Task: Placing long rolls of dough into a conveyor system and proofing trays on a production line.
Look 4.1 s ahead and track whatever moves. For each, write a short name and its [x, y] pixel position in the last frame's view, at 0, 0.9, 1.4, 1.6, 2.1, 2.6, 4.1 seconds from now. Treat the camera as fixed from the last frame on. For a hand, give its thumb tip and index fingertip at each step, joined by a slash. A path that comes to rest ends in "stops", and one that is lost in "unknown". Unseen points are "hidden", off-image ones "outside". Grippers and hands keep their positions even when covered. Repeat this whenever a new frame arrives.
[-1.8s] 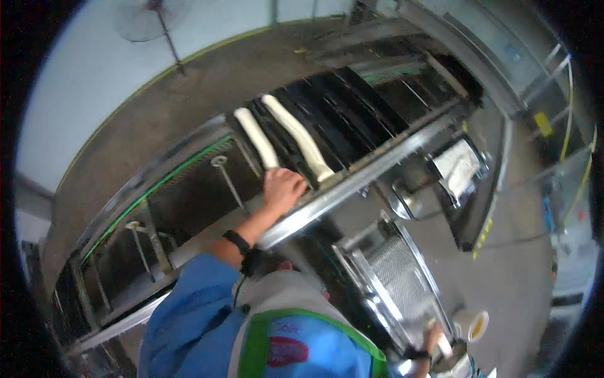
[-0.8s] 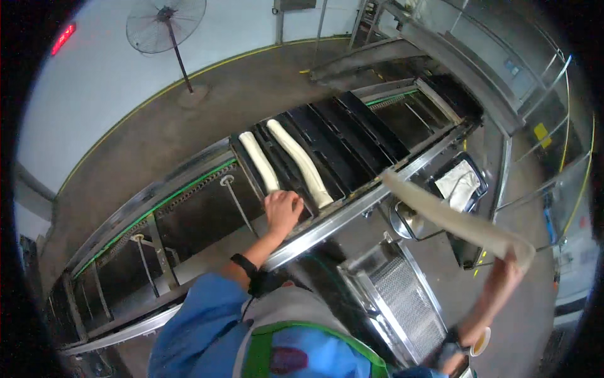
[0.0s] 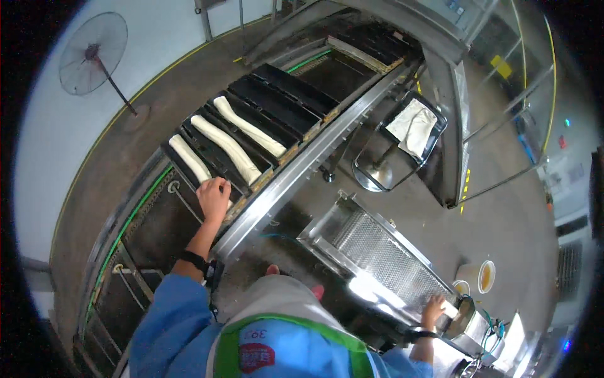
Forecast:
long dough roll: [194, 163] [190, 166] [188, 169] [153, 224] stops
long dough roll: [449, 309] [375, 108] [272, 104] [272, 104] [239, 132] [225, 157] [135, 220]
long dough roll: hidden hidden hidden hidden [471, 290] hidden [162, 202]
left hand: [228, 183]/[225, 185] [226, 187]/[222, 188] [222, 187]/[218, 185] [253, 155]/[251, 148] [257, 150]/[251, 147] [251, 185]/[246, 174] [175, 220]/[173, 217]
right hand: [430, 304]/[434, 296] [465, 133]/[468, 120] [411, 217]/[413, 200] [437, 276]/[444, 266] [449, 298]/[461, 281] [467, 274]/[471, 265] [359, 262]/[363, 249]

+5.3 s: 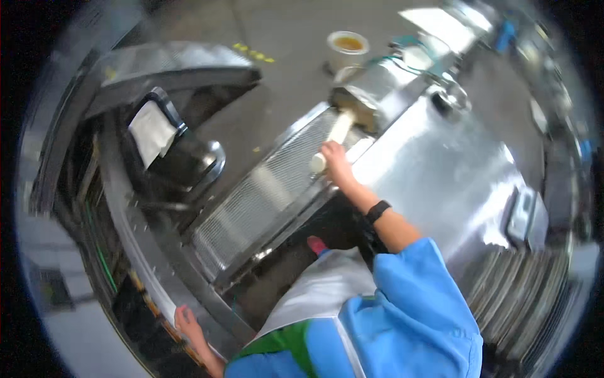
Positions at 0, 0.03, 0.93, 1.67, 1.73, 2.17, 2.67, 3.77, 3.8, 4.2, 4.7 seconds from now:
long dough roll: [334, 140] [337, 142] [445, 258] [468, 183] [467, 179] [458, 155] [418, 162] hidden hidden hidden [168, 294]
long dough roll: hidden hidden hidden [326, 137] [326, 137] [326, 137] [326, 137] [311, 158] [309, 158] [177, 243] [165, 324]
left hand: [189, 313]/[184, 309] [189, 306]/[184, 301] [221, 227]/[221, 220] [213, 275]/[210, 269] [213, 278]/[210, 272] [216, 291]/[213, 286] [244, 253]/[240, 245] [293, 187]/[294, 183] [291, 187]/[297, 186] [146, 299]/[144, 275] [163, 324]/[166, 326]
right hand: [326, 160]/[322, 151] [330, 166]/[327, 156] [469, 260]/[474, 269] [454, 152]/[462, 143] [452, 148]/[460, 137] [437, 131]/[433, 116] [388, 173]/[384, 165] [358, 140]/[358, 139] [353, 140]/[352, 139] [277, 166]/[279, 166] [178, 236]/[181, 222]

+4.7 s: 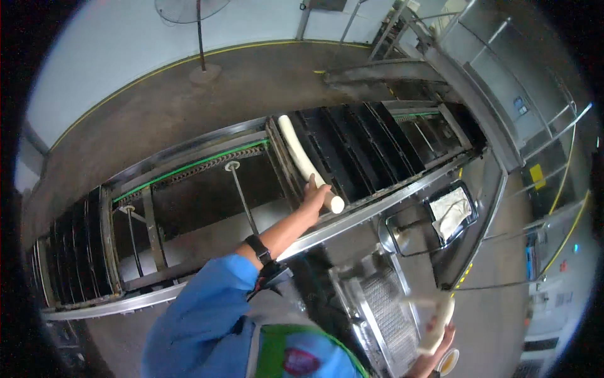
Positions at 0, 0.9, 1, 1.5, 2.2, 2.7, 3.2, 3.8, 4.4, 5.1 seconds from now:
long dough roll: [440, 319] [294, 178] stops
long dough roll: [306, 164] [251, 185] [244, 187] [230, 194] [258, 181] [268, 179] [282, 183] [262, 188] [252, 189] [123, 255]
long dough roll: [418, 373] [418, 373] [412, 361] [406, 341] [373, 158] [332, 169] [332, 169] [332, 169] [332, 169] [289, 194]
long dough roll: hidden hidden hidden hidden hidden [420, 369] [420, 371] [432, 211] [336, 157] [336, 157]
left hand: [329, 186]/[312, 174] [244, 190]/[250, 185] [234, 195]/[240, 187] [226, 212]/[221, 198] [266, 204]/[264, 192] [262, 201]/[260, 190] [265, 195]/[264, 185] [251, 203]/[252, 192] [234, 206]/[233, 196] [280, 220]/[283, 208]
right hand: [451, 323]/[445, 311] [404, 306]/[411, 293] [407, 337]/[415, 327] [410, 354]/[420, 349] [408, 172]/[417, 158] [411, 312]/[419, 303] [415, 351]/[420, 347] [482, 252]/[487, 238] [407, 311]/[417, 300] [414, 361]/[421, 358]

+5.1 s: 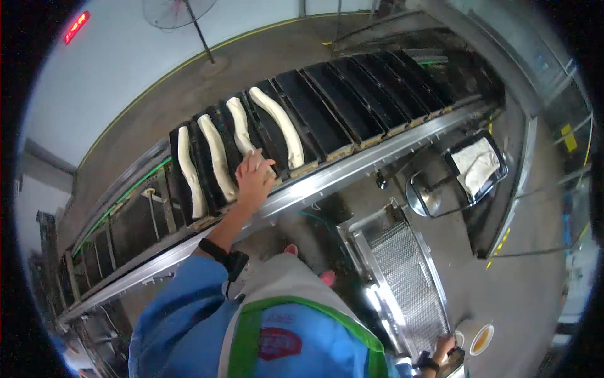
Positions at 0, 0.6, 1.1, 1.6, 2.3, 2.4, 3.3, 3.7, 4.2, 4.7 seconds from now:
long dough roll: [243, 139] [147, 184] [147, 184] [147, 184] [147, 184] [147, 184] [147, 184] hidden hidden hidden
long dough roll: [284, 123] [241, 146] [204, 160] [180, 174] [180, 174] [180, 174] [180, 174] hidden hidden hidden
long dough roll: hidden [390, 253] [235, 147] [205, 161] hidden hidden [142, 245] hidden hidden hidden
long dough roll: hidden hidden hidden hidden [439, 350] [439, 350] [436, 336] [437, 332] outside outside
left hand: [269, 176]/[269, 164] [249, 161]/[248, 159] [221, 189]/[218, 177] [233, 194]/[226, 202] [287, 185]/[283, 188] [313, 194]/[308, 195] [328, 257]/[324, 252] [325, 254]/[322, 249] [389, 269]/[385, 268] [397, 282]/[392, 277]
right hand: [441, 335]/[450, 333] [501, 318]/[516, 298] [307, 211]/[304, 184] [356, 264]/[362, 256] [397, 339]/[411, 343] [383, 362]/[395, 367] [416, 326]/[432, 316] [423, 311]/[431, 305] outside outside

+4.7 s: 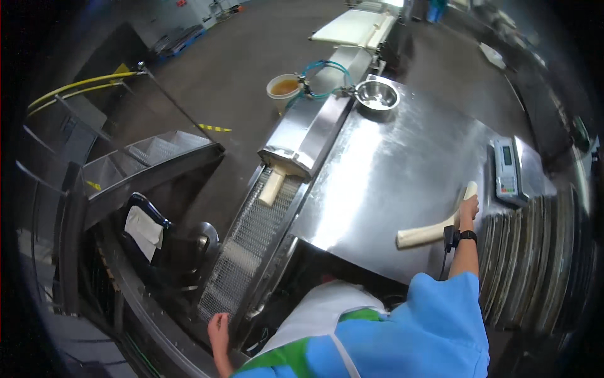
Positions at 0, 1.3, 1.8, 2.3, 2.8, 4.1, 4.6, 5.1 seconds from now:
long dough roll: [440, 230] [378, 170] [374, 191] [413, 164] hidden outside stops
long dough roll: [273, 186] [273, 186] [234, 226] [226, 264] [215, 290] outside outside outside
long dough roll: hidden hidden hidden [289, 170] [289, 170] [289, 170] [246, 222] outside
left hand: [224, 316]/[227, 317] [228, 327]/[230, 326] [236, 278]/[228, 269] [243, 274]/[230, 266] [229, 286]/[225, 279] outside outside outside
right hand: [465, 199]/[473, 197] [345, 176]/[337, 170] [348, 229]/[358, 231] [429, 200]/[432, 182] [305, 180]/[302, 158] [230, 255]/[216, 254] [239, 214]/[232, 210] outside

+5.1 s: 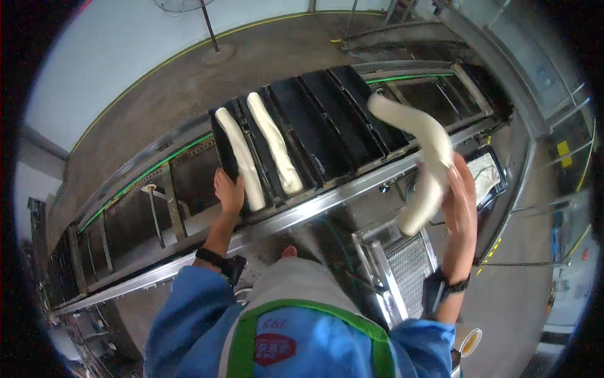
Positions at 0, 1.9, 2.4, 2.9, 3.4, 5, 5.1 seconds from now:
long dough roll: [432, 146] [237, 152] [233, 154] [233, 157] [218, 162] [218, 162] hidden
long dough roll: hidden hidden [436, 352] [435, 321] [418, 224] [187, 216] [183, 214]
left hand: [240, 177]/[221, 169] [286, 190]/[268, 182] [272, 186]/[253, 176] [267, 186]/[250, 182] [260, 199]/[241, 184] [204, 178]/[202, 164] [245, 192]/[251, 181]
right hand: [451, 165]/[443, 148] [347, 229]/[353, 194] [420, 353]/[430, 345] [452, 339]/[457, 335] [473, 279]/[491, 258] [359, 283]/[365, 271] [378, 307]/[388, 299]

